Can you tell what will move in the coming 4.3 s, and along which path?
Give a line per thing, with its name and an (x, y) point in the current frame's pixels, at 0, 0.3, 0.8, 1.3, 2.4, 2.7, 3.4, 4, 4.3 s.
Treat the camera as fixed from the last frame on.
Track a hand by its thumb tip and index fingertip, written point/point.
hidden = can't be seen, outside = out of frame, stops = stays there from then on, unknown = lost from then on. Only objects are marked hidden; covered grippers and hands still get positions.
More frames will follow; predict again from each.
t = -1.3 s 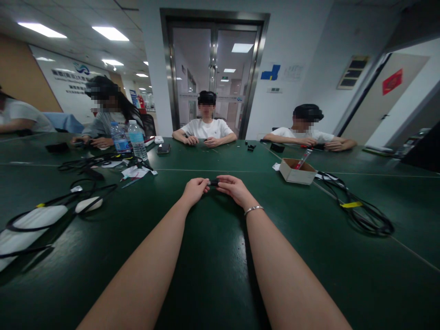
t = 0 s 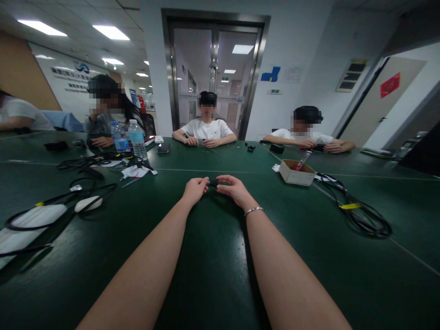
left hand: (208, 177)/(207, 188) (208, 177)/(207, 188) (208, 176)/(207, 188) (208, 177)/(208, 189) (209, 178)/(207, 186) (209, 178)/(207, 186) (209, 179)/(209, 178) stops

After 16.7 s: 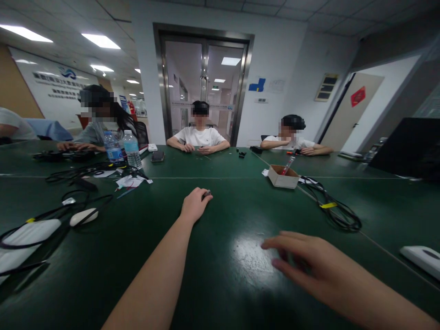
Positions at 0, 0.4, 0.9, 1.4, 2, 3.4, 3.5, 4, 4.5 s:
small black connector with metal tip: (206, 193) (196, 186) (201, 189) (204, 189) stops
left hand: (212, 196)/(210, 195) (200, 183)/(201, 186) (200, 185)/(202, 187) (199, 185)/(199, 184) (201, 189)/(201, 184) (201, 188)/(199, 196) stops
right hand: (283, 257)/(277, 251) (204, 198)/(205, 191) (204, 192)/(205, 190) (207, 192)/(209, 186) (209, 189)/(209, 185) (208, 192)/(209, 187) stops

